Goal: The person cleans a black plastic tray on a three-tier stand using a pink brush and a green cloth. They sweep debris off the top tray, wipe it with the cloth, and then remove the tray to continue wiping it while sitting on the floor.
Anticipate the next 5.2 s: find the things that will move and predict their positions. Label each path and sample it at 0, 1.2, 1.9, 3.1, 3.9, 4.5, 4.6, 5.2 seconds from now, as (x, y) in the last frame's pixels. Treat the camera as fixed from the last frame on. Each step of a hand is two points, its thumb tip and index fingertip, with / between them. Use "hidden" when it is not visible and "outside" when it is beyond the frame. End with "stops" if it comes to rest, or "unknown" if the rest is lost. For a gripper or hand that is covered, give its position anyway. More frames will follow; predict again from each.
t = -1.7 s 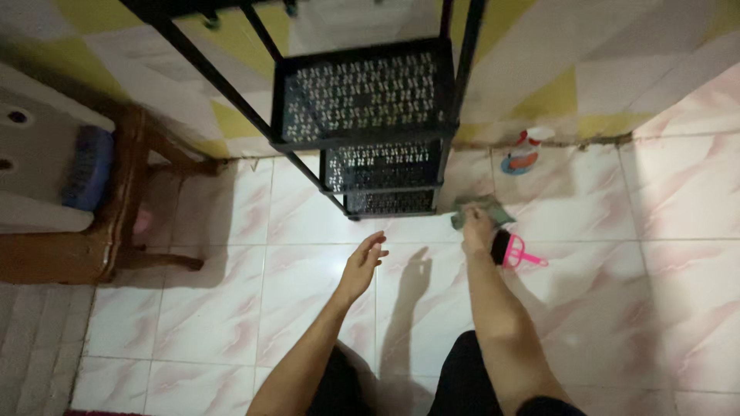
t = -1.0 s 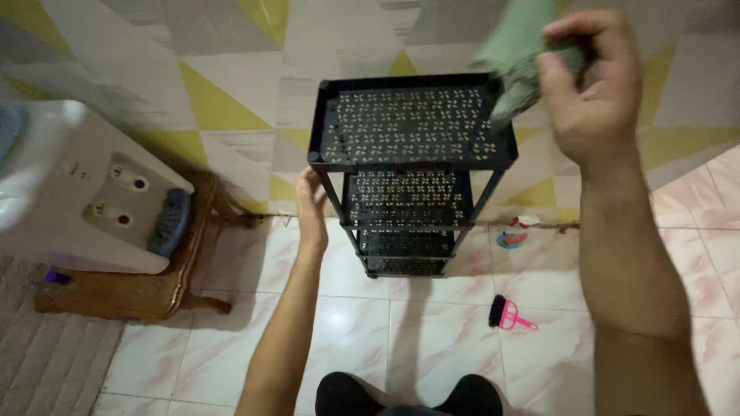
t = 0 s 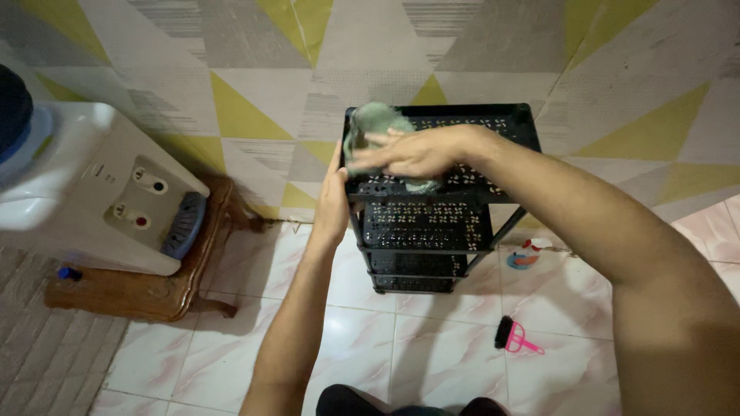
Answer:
green cloth: (384, 139) (407, 124) (458, 128) (385, 134) (384, 147) (460, 103) (448, 121) (472, 134)
left hand: (342, 168)/(345, 137) (346, 165)/(347, 137) (344, 165)/(346, 129) (345, 164)/(356, 143) (354, 170)/(355, 172) (375, 186)/(354, 160) (376, 182)/(355, 157) (390, 182)/(384, 168)
right hand: (391, 174)/(352, 171) (400, 159)/(376, 135) (490, 133)/(457, 126) (443, 153)/(389, 154) (436, 173)/(405, 182) (502, 97)/(473, 93) (499, 121)/(458, 124) (509, 130)/(488, 131)

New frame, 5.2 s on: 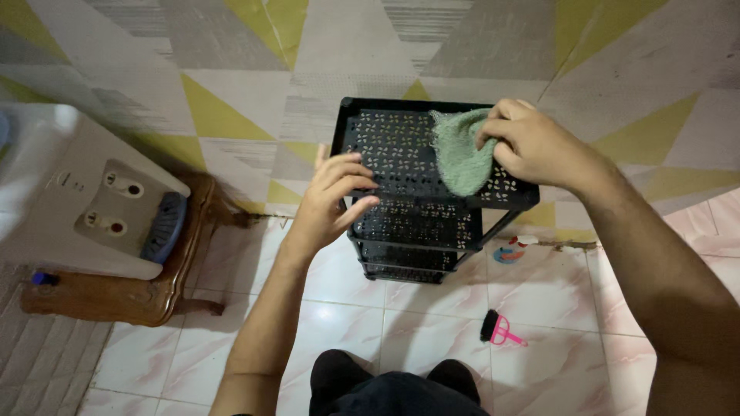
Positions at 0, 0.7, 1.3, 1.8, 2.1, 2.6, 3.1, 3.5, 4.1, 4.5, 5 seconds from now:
green cloth: (462, 150) (457, 152) (392, 176) (278, 186) (259, 197) (282, 169) (285, 216) (252, 209) (322, 275) (360, 295) (370, 281)
small black plastic hook: hidden (273, 172) (194, 308) (72, 389) (60, 390) (39, 393) (152, 291) (245, 270) (284, 262) (309, 271) (290, 276)
left hand: (377, 202)/(371, 187) (284, 129)/(294, 120) (270, 188)/(267, 158) (251, 208)/(246, 200) (245, 204)/(252, 207) (240, 207)/(226, 203) (245, 196)/(247, 193) (265, 211)/(269, 207) (305, 258)/(307, 257) (324, 267)/(326, 270) (309, 255)/(308, 251)
right hand: (501, 147)/(480, 147) (495, 165)/(475, 161) (415, 208)/(408, 185) (300, 181)/(299, 164) (280, 225)/(248, 206) (285, 184)/(299, 150) (302, 218)/(287, 197) (274, 200)/(252, 180) (334, 270)/(317, 260) (367, 289)/(356, 281) (377, 276)/(365, 265)

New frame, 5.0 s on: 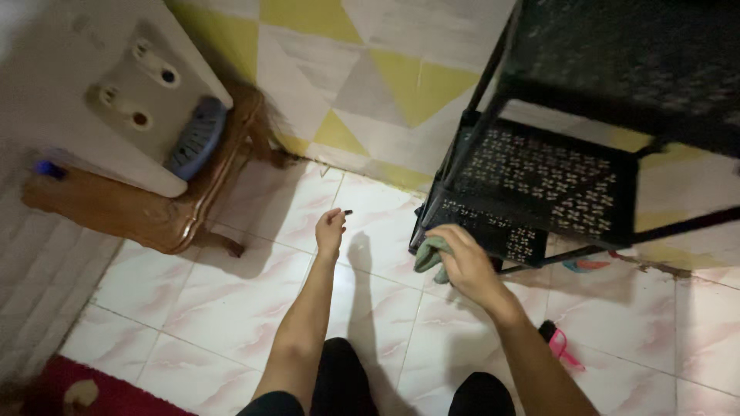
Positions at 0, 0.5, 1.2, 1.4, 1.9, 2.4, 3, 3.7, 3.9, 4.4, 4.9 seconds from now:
green cloth: (432, 257) (648, 233) outside outside (599, 15) (285, 17) (334, 154) (344, 170) (323, 138) (287, 170) (390, 268)
small black plastic hook: hidden hidden outside outside (342, 9) (323, 98) (254, 50) (266, 81) (309, 108) (318, 180) (323, 210)
left hand: (342, 212)/(341, 207) (539, 122)/(543, 99) outside outside (331, 53)/(329, 11) (284, 97)/(307, 93) (251, 77)/(237, 62) (264, 106)/(257, 99) (303, 134)/(296, 124) (298, 165)/(305, 157) (322, 214)/(324, 216)
right hand: (443, 252)/(431, 234) (680, 240)/(677, 172) outside unknown

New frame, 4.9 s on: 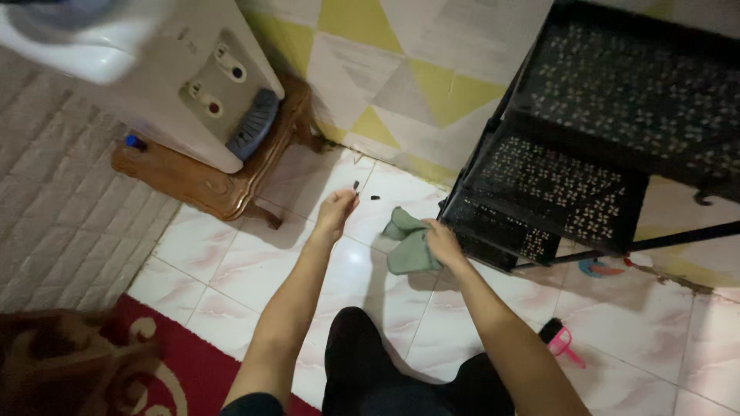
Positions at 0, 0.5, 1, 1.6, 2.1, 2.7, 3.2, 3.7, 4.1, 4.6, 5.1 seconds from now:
green cloth: (409, 243) (431, 265) (435, 237) (739, 317) outside outside (542, 221) (492, 198) (426, 167) (384, 158) (377, 172)
small black plastic hook: (355, 186) (371, 219) (371, 212) stops
small black plastic hook: hidden hidden hidden hidden outside outside (591, 199) (414, 199) (394, 185) hidden hidden
left hand: (354, 189)/(355, 191) (371, 220)/(370, 222) (384, 213)/(382, 202) (712, 205)/(737, 178) outside outside (485, 201)/(491, 192) (387, 195)/(389, 183) (377, 186)/(374, 180) (363, 159)/(375, 154) (372, 174)/(378, 168)
right hand: (429, 228)/(422, 218) (441, 254)/(432, 248) (452, 247)/(446, 229) outside outside outside (535, 254)/(549, 231) (496, 210)/(505, 189) (432, 152)/(430, 131) (394, 178)/(384, 164) (392, 186)/(384, 173)

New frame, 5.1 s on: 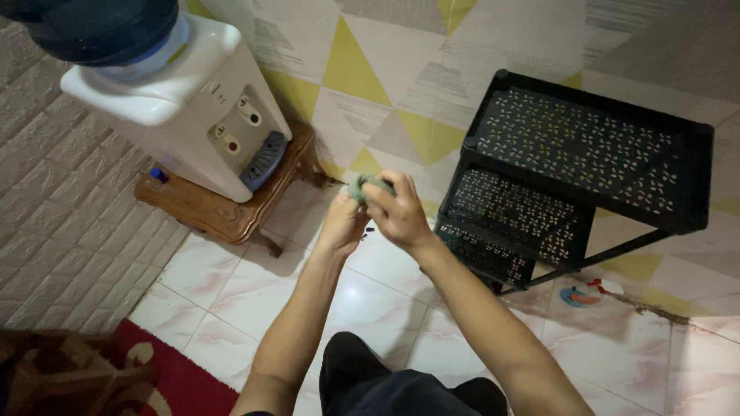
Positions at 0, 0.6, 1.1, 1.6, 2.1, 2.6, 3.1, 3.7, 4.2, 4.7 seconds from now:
green cloth: (367, 187) (363, 180) (359, 189) (407, 232) (424, 237) (471, 233) (603, 90) (660, 144) (569, 115) (684, 125)
small black plastic hook: hidden (372, 175) (369, 207) (368, 228) (387, 246) stops
left hand: (364, 192)/(369, 187) (365, 185)/(361, 180) (360, 197)/(365, 192) (367, 233)/(367, 232) (368, 242)/(365, 243) (401, 192)/(406, 187) (503, 131)/(502, 106) (498, 140)/(498, 111) (498, 141)/(497, 110) (495, 149)/(489, 115)
right hand: (378, 198)/(372, 188) (377, 188)/(376, 182) (382, 209)/(368, 193) (426, 237)/(417, 222) (443, 241)/(435, 226) (492, 231)/(488, 215) (625, 152)/(624, 113) (615, 158)/(620, 149) (531, 127)/(509, 103) (700, 146)/(671, 134)

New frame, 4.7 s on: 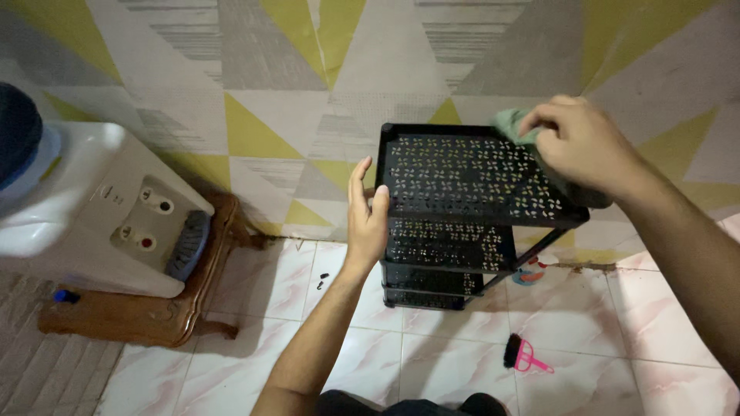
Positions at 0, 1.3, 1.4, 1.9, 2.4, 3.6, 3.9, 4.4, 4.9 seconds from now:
green cloth: (523, 129) (420, 184) (408, 187) (475, 143) (444, 133) (479, 138) (418, 168) (495, 156) (459, 206)
left hand: (381, 189)/(367, 158) (394, 192)/(379, 147) (388, 192)/(379, 149) (395, 196)/(395, 182) (411, 206)/(381, 190) (383, 192)/(396, 187) (376, 188)/(370, 160) (382, 190)/(388, 170) (369, 188)/(373, 158)
right hand: (539, 145)/(517, 139) (433, 203)/(410, 180) (424, 206)/(399, 194) (505, 135)/(482, 126) (461, 131)/(456, 138) (514, 124)/(484, 124) (429, 187)/(405, 194) (517, 138)/(494, 151) (485, 222)/(452, 219)

